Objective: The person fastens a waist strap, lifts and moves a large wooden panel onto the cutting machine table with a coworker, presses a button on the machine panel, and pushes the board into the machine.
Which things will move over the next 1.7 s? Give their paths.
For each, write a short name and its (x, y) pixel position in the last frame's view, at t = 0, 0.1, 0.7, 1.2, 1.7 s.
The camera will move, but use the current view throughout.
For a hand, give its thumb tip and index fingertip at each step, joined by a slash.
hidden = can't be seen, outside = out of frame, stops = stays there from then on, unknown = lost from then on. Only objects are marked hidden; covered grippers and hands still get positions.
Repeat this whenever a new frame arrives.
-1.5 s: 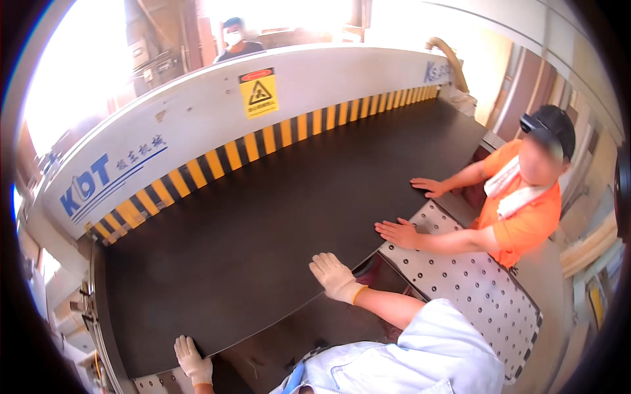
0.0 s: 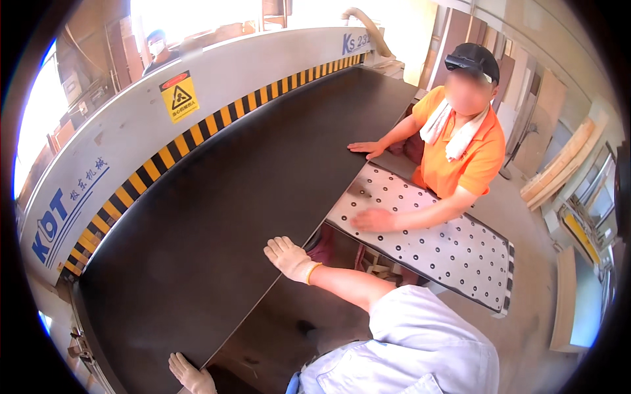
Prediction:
large black wooden panel: (237, 202) (237, 200) (240, 172) (198, 179) (178, 175)
left hand: (198, 366)/(177, 352) (198, 364)/(176, 350) (177, 338)/(157, 339) (152, 300)/(134, 300) (137, 273)/(122, 273)
right hand: (275, 258)/(267, 247) (276, 258)/(269, 246) (259, 231)/(267, 212) (234, 205)/(240, 189) (211, 186)/(216, 171)

